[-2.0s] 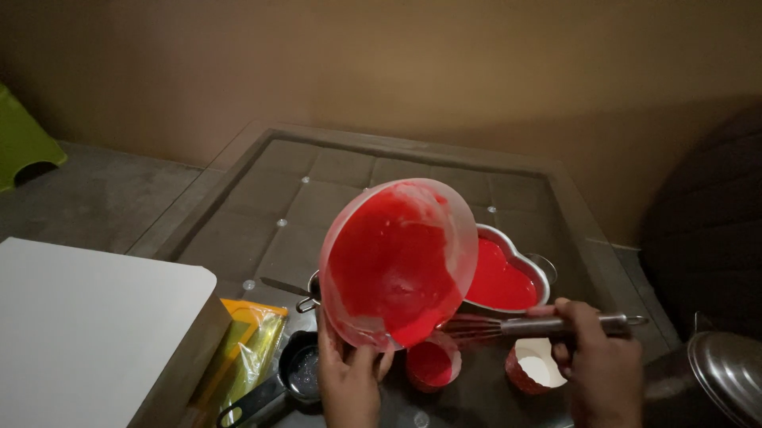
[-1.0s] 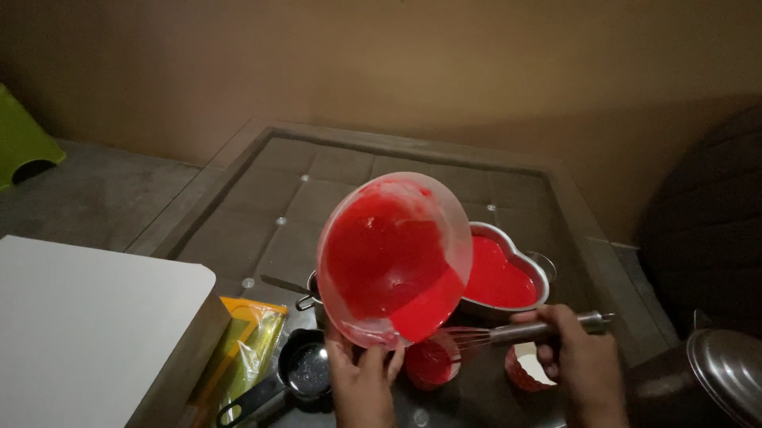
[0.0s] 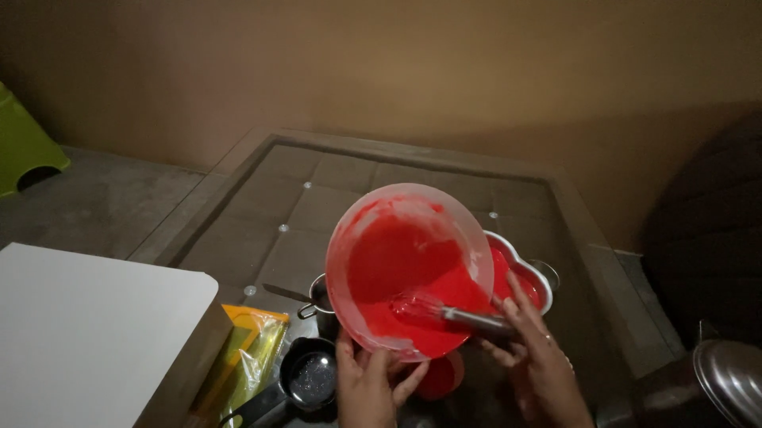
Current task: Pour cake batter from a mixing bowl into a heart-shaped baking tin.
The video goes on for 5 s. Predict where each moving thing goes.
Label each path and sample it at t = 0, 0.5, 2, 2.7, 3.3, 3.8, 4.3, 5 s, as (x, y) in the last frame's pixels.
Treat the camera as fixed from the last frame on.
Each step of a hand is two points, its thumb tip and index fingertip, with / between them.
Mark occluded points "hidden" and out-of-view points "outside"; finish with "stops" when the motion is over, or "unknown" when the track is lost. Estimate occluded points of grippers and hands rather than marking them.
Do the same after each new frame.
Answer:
translucent plastic mixing bowl: (410, 271) (412, 272) (447, 277) (431, 290) (378, 263) (368, 268) stops
metal whisk: (464, 317) (459, 321) (481, 306) (462, 311) (414, 272) (409, 272) (404, 275) (404, 277)
left hand: (388, 334)/(349, 318) (386, 334)/(354, 318) (383, 325)/(366, 290) (373, 333)/(345, 289) (350, 323)/(306, 291) (339, 325)/(308, 302) (335, 332)/(300, 305) (334, 329)/(299, 312)
right hand: (511, 294)/(518, 284) (486, 319)/(503, 283) (539, 301)/(489, 287) (532, 302)/(500, 298) (507, 326)/(497, 304) (429, 407)/(451, 322) (440, 392)/(450, 329) (446, 378)/(460, 326)

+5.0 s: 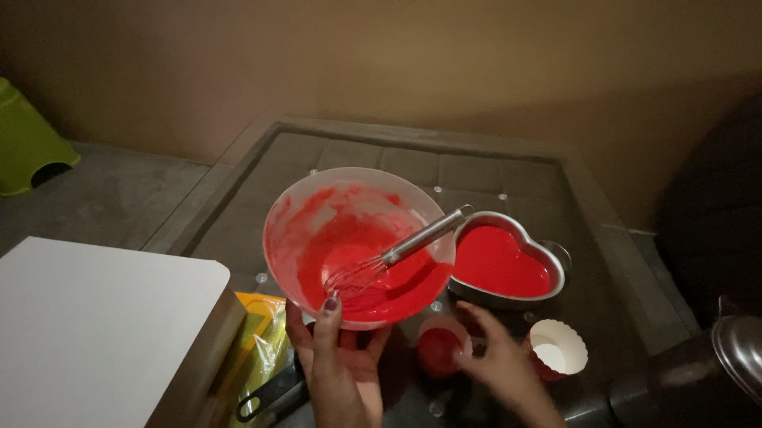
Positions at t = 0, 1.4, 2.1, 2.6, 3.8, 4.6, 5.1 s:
translucent plastic mixing bowl: (360, 247) (371, 254) (372, 255) (371, 256) (372, 257) (363, 244) (375, 208)
metal whisk: (400, 252) (410, 259) (410, 260) (408, 261) (410, 264) (401, 252) (417, 237)
heart-shaped baking tin: (502, 260) (502, 260) (502, 260) (502, 260) (499, 275) (456, 319) (451, 314)
paper cupcake cup with red batter: (443, 346) (442, 350) (529, 332) stops
left hand: (327, 305)/(295, 291) (339, 306)/(306, 285) (339, 304)/(306, 286) (340, 304)/(304, 287) (342, 309)/(306, 286) (334, 304)/(294, 267) (359, 269)/(294, 231)
right hand: (448, 355)/(463, 304) (470, 345)/(476, 330) (547, 324)/(564, 311) (464, 351)/(481, 293) (462, 353)/(480, 308) (522, 281)/(515, 272) (531, 217)/(510, 218)

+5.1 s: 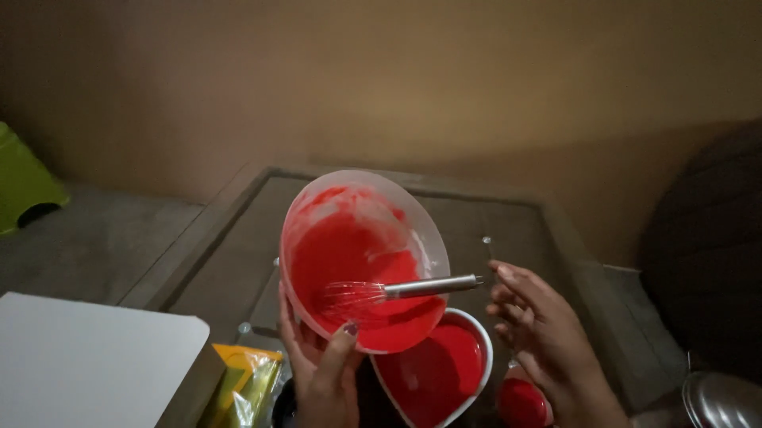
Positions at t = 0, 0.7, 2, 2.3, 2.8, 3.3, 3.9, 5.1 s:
translucent plastic mixing bowl: (363, 262) (385, 265) (388, 263) (386, 261) (397, 283) (405, 290) (403, 284) (409, 256)
metal whisk: (402, 290) (442, 271) (450, 307) (442, 330) (456, 325) (478, 329) (458, 361) (471, 321)
left hand: (346, 324)/(284, 283) (389, 338)/(311, 269) (409, 349)/(334, 259) (400, 348)/(325, 262) (368, 359)/(323, 270) (378, 363)/(332, 263) (387, 355)/(334, 266) (421, 361)/(356, 248)
right hand: (510, 271)/(492, 269) (478, 293)/(476, 274) (486, 324)/(479, 311) (471, 346)/(463, 322) (490, 332)/(482, 322) (518, 348)/(506, 336) (498, 370)/(484, 362) (500, 344)/(493, 318)

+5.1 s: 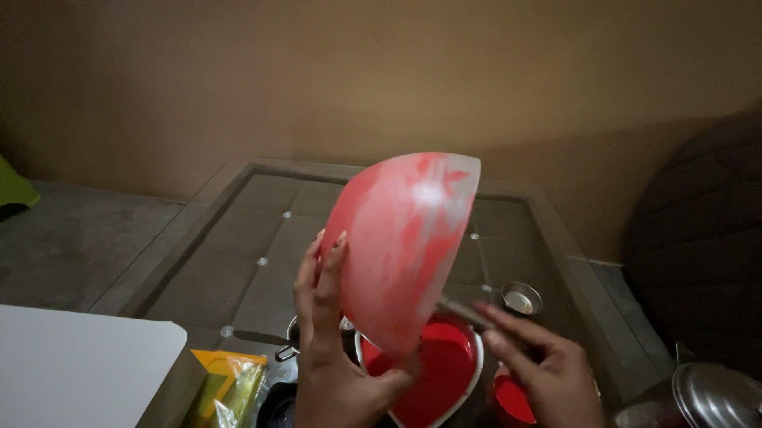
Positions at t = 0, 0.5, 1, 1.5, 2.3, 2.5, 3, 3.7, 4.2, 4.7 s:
translucent plastic mixing bowl: (399, 246) (416, 255) (390, 247) (418, 260) (392, 256) (388, 257) (393, 257) stops
metal whisk: (462, 311) (465, 326) (448, 337) (475, 308) (459, 346) (461, 336) (455, 332) (464, 342) (465, 328) (468, 315)
left hand: (411, 354)/(342, 238) (420, 361)/(356, 240) (406, 352)/(325, 236) (420, 364)/(342, 244) (407, 348)/(326, 247) (405, 344)/(321, 246) (400, 356)/(319, 245) (403, 360)/(323, 247) stops
right hand: (491, 334)/(483, 308) (478, 340)/(467, 314) (485, 363)/(475, 339) (500, 331)/(492, 308) (499, 364)/(478, 341) (499, 354)/(486, 334) (493, 345)/(479, 335) (503, 357)/(485, 338) (502, 342)/(487, 332) (503, 330)/(487, 314)

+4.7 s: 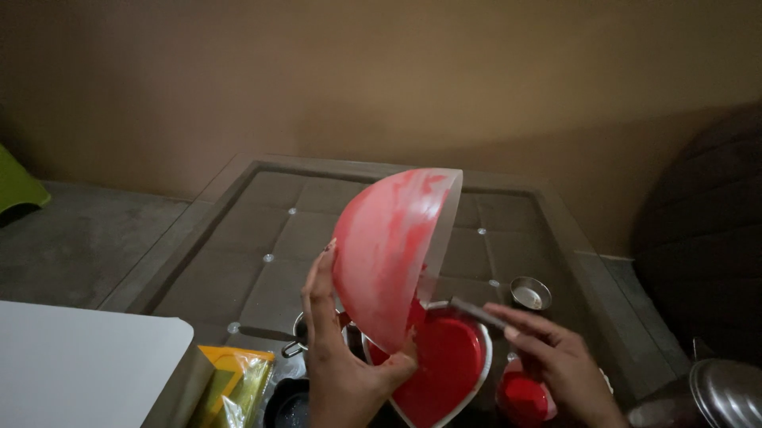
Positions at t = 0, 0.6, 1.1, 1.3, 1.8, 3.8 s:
translucent plastic mixing bowl: (395, 256) (395, 273) (384, 271) (374, 264) (379, 265) hidden
metal whisk: (474, 311) (471, 301) (449, 333) (437, 349) (463, 329) (437, 354)
left hand: (406, 346)/(328, 246) (362, 344)/(306, 258) (368, 325)/(305, 271) (372, 327)/(298, 269) (385, 331)/(305, 262) unknown
right hand: (510, 326)/(494, 310) (513, 319)/(503, 306) (490, 343)/(480, 331) (484, 370)/(468, 351) (511, 340)/(501, 335) (485, 345)/(485, 344)

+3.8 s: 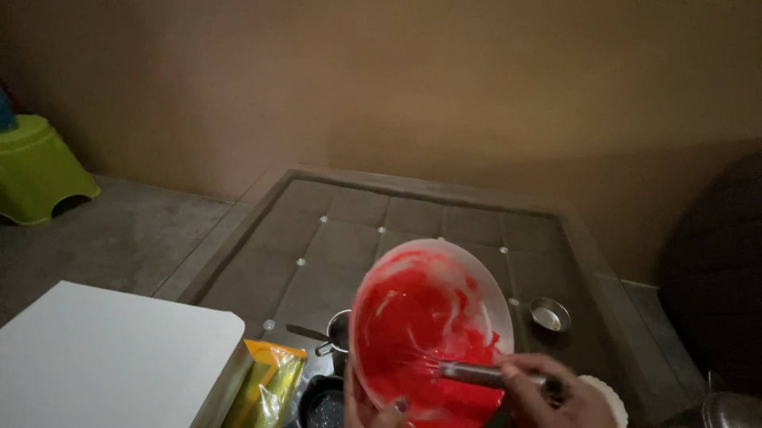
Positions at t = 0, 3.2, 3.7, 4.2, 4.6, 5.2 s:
translucent plastic mixing bowl: hidden hidden (450, 388) (438, 410) outside outside
metal whisk: (464, 372) hidden outside stops
right hand: (513, 367)/(512, 367) (646, 356)/(558, 328) (565, 390)/(510, 386) (547, 394)/(499, 401) (582, 376)/(559, 364) (569, 364)/(543, 348)

